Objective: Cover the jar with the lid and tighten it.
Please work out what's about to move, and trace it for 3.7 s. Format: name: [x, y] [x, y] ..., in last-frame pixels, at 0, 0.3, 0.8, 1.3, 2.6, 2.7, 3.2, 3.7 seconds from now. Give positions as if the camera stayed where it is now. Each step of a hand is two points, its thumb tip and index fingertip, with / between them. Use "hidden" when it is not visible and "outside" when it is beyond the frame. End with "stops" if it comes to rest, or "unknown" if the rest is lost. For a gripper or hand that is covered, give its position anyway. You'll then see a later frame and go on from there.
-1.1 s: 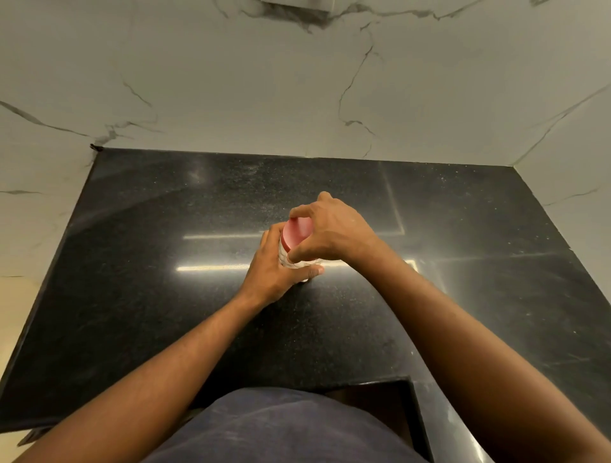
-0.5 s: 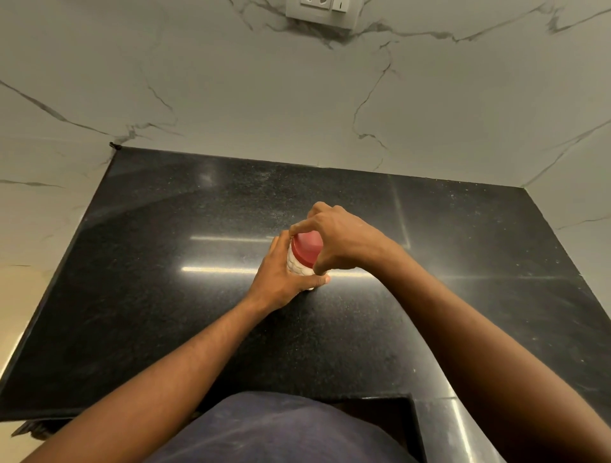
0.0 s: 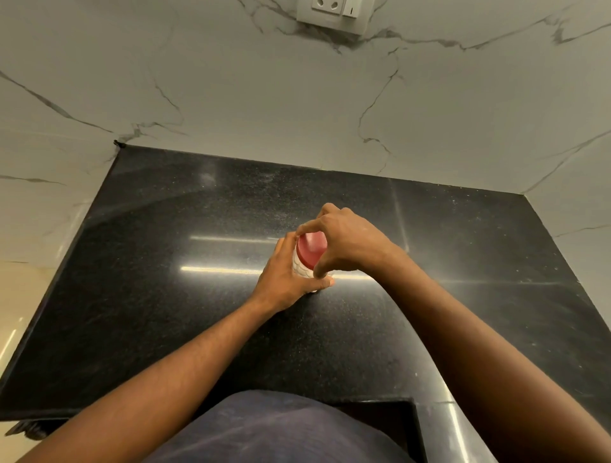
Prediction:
pink jar lid: [315, 249] [319, 249] [315, 251] [317, 253] [317, 250] [318, 246] [324, 249] [307, 219]
clear jar: [310, 270] [314, 270] [310, 271] [311, 271] [310, 269] [311, 268] [316, 266] [304, 241]
left hand: [334, 279]/[306, 232] [336, 281]/[310, 234] [337, 283]/[310, 233] [337, 283]/[310, 232] [332, 282]/[306, 240] [333, 280]/[307, 242] [332, 284]/[311, 240] [306, 259]/[292, 214]
right hand: [314, 274]/[297, 226] [292, 247]/[325, 229] [309, 267]/[299, 241] [321, 274]/[292, 244] [318, 268]/[299, 225] [305, 263]/[313, 229] [306, 282]/[339, 217] [290, 253]/[318, 212]

